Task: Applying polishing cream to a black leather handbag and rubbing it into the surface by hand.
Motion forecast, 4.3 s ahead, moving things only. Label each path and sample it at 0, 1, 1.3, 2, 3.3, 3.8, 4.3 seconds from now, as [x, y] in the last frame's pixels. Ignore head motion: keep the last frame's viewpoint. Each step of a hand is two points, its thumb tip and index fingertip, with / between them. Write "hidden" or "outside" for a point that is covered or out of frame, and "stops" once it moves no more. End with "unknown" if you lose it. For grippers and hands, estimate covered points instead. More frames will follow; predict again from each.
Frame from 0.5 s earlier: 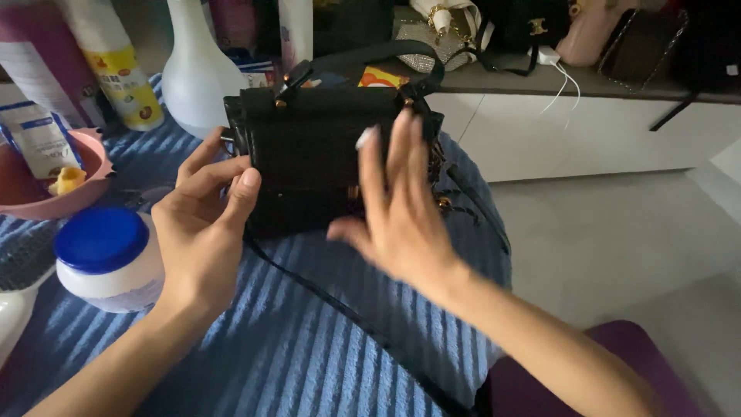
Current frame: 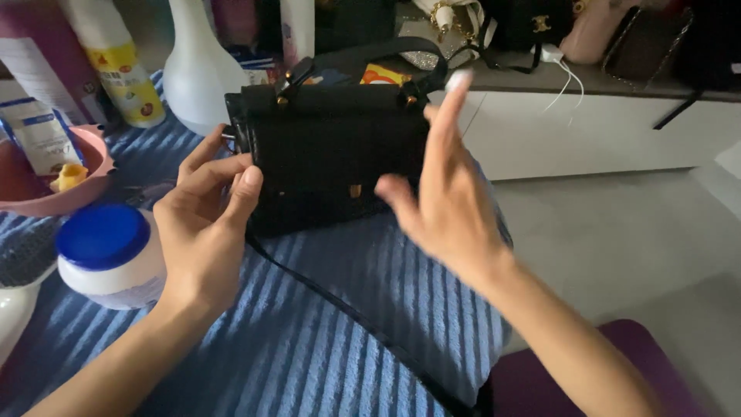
black leather handbag: [333, 158] [335, 156] [333, 157] [333, 158] [343, 159] [353, 156] [355, 148]
left hand: [259, 170]/[261, 162] [254, 172]/[256, 161] [254, 173]/[257, 161] [245, 172]/[253, 159] [246, 173]/[201, 137] [283, 195]/[274, 122] [287, 138]/[287, 135]
right hand: [379, 187]/[457, 92] [311, 222]/[356, 124] [310, 214]/[353, 114] [312, 265]/[301, 172] [455, 197]/[505, 109] unknown

